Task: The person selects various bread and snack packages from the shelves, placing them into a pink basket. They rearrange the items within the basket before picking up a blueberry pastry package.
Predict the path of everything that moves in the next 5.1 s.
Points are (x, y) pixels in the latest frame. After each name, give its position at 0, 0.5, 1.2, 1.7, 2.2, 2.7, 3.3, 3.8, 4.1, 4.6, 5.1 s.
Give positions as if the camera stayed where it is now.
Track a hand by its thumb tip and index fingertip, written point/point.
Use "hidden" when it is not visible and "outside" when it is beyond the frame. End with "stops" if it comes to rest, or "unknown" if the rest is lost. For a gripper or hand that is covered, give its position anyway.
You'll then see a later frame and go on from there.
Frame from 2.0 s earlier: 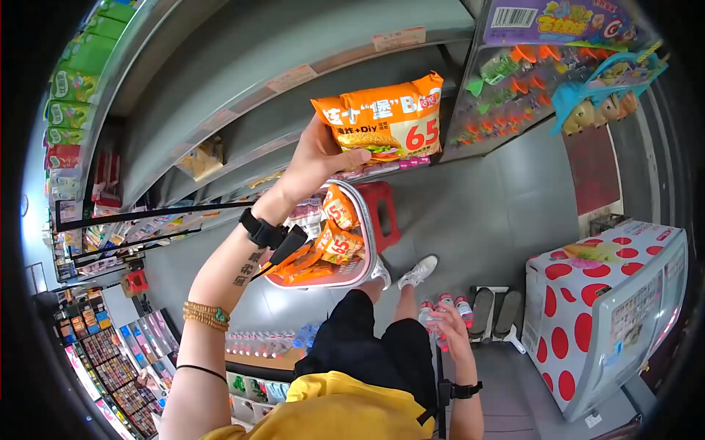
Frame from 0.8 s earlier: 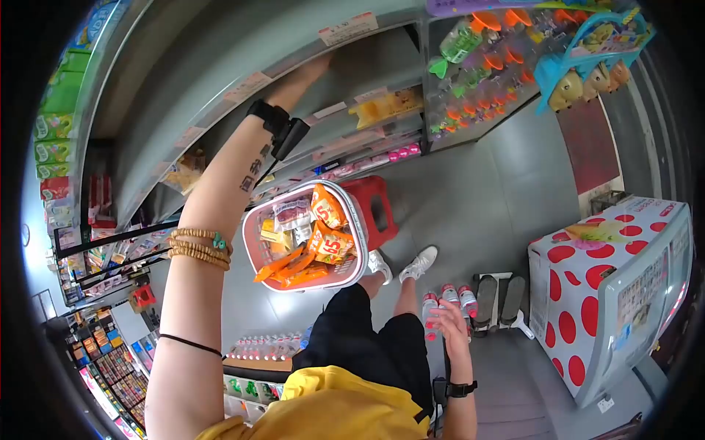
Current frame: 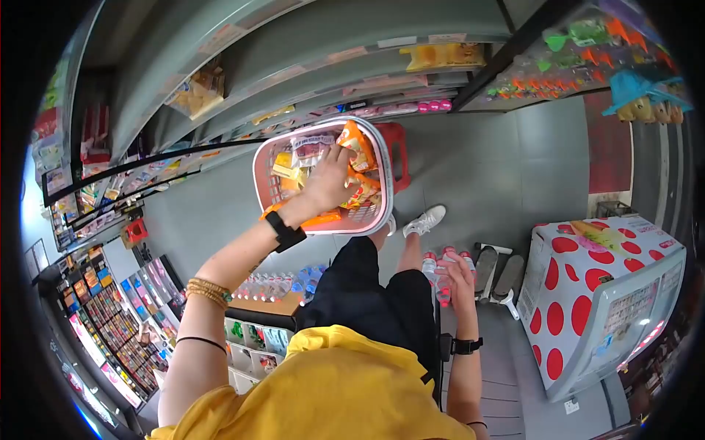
orange burger bag marked 65: (359, 189) (351, 196) (377, 234) (408, 244) (414, 244) (448, 255) (450, 258) (444, 246) (443, 242) (441, 244) (447, 200)
orange chicken burger bag marked 65: (356, 146) (356, 146) (356, 146) (355, 148) (359, 168) (409, 56) (445, 5) (459, 11) (458, 10) outside outside
left hand: (354, 183)/(352, 155) (343, 205)/(343, 184) (340, 193)/(338, 164) (353, 167)/(346, 127) (351, 181)/(356, 150) (409, 59)/(386, 26) outside (440, 6)/outside (432, 13)/outside outside (410, 194)/(402, 129)
right hand: (452, 267)/(448, 254) (436, 262)/(438, 243) (382, 262)/(392, 227) (415, 268)/(429, 241) (417, 266)/(430, 240) (453, 274)/(465, 253) (456, 277)/(468, 256) (450, 263)/(460, 244) (450, 260)/(460, 240) (447, 262)/(458, 243) (451, 234)/(463, 199)

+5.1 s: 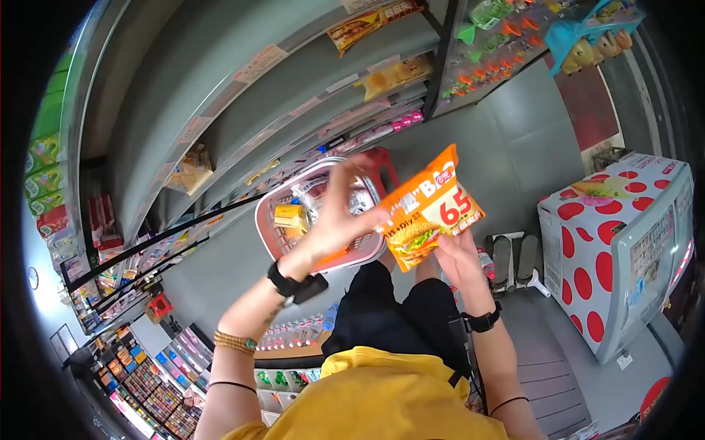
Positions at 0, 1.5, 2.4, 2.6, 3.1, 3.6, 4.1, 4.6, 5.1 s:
orange burger bag marked 65: (428, 209) (379, 40) stops
left hand: (388, 215)/(367, 161) (354, 49)/(343, 36) (373, 283)/(371, 265) (330, 316)/(323, 309) (328, 311)/(326, 308) (337, 318)/(334, 315) (335, 328)/(334, 325) (324, 317)/(323, 314) (329, 322)/(327, 319)
right hand: (439, 239)/(443, 203) (465, 264)/(466, 244) unknown

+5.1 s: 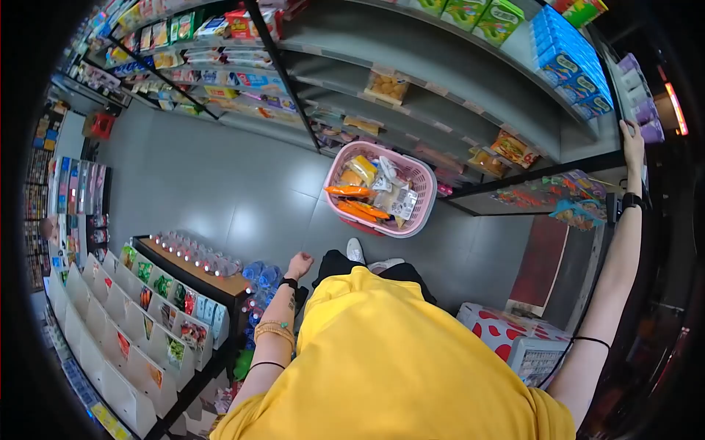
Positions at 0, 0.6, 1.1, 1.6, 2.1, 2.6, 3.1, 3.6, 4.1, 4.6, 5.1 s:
left hand: (313, 259)/(308, 257) (305, 267)/(301, 268) (304, 261)/(301, 261) (303, 261)/(299, 261) (306, 261)/(302, 261) (308, 262)/(304, 263) (310, 261)/(306, 261) (309, 263)/(305, 262) (308, 261)/(303, 261) (320, 217)/(317, 206) (346, 185)/(343, 179)

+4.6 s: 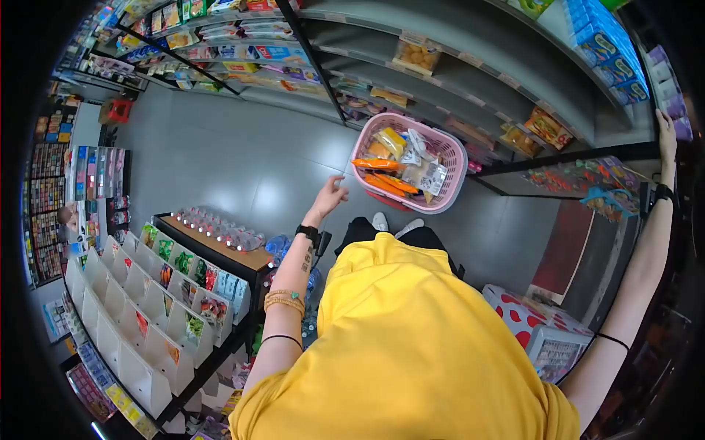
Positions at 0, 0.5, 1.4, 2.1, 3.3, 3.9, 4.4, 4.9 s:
flat orange toast bread package: (376, 164) (376, 164) (378, 171) (369, 179) (315, 228) (316, 226) (316, 225) (313, 175)
left hand: (347, 190)/(343, 179) (374, 157)/(371, 151) (377, 166)/(378, 165) (364, 193)/(357, 170) (315, 224)/(316, 222) (318, 223)/(318, 221) (317, 221)/(317, 219) (299, 178)/(306, 171)

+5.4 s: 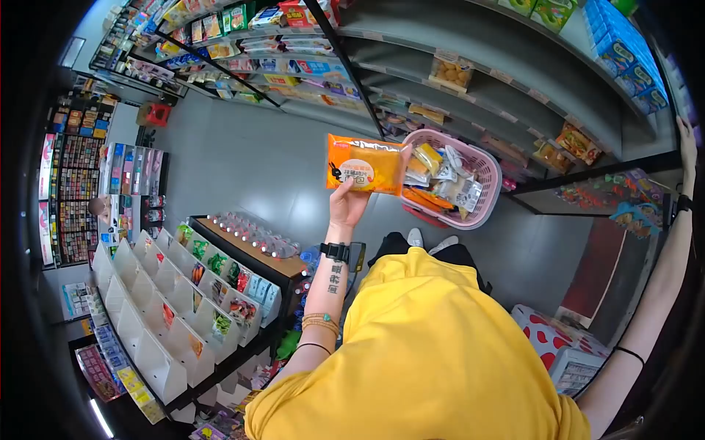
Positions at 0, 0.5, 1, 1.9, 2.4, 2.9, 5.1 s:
flat orange toast bread package: (366, 166) (385, 176) (405, 194) (426, 202) (427, 202) (428, 201) hidden
left hand: (351, 180)/(353, 158) (367, 178)/(374, 170) (392, 193)/(393, 193) (414, 202)/(413, 199) unknown

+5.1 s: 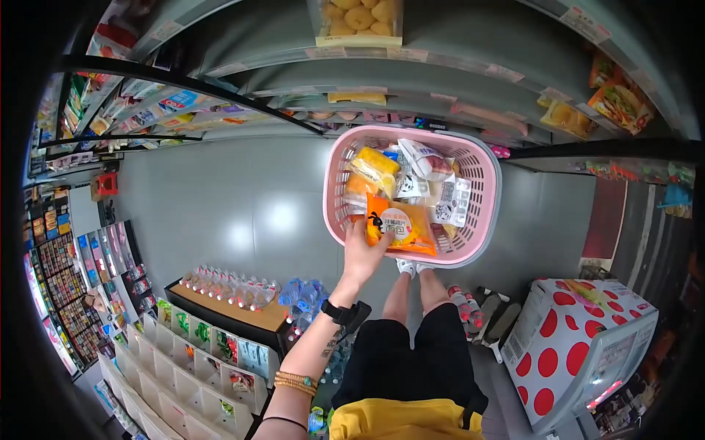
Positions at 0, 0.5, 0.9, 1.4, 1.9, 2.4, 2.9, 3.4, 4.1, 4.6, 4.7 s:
flat orange toast bread package: hidden hidden hidden (414, 226) (417, 226) (414, 223) (389, 236) (405, 239) (432, 222) stops

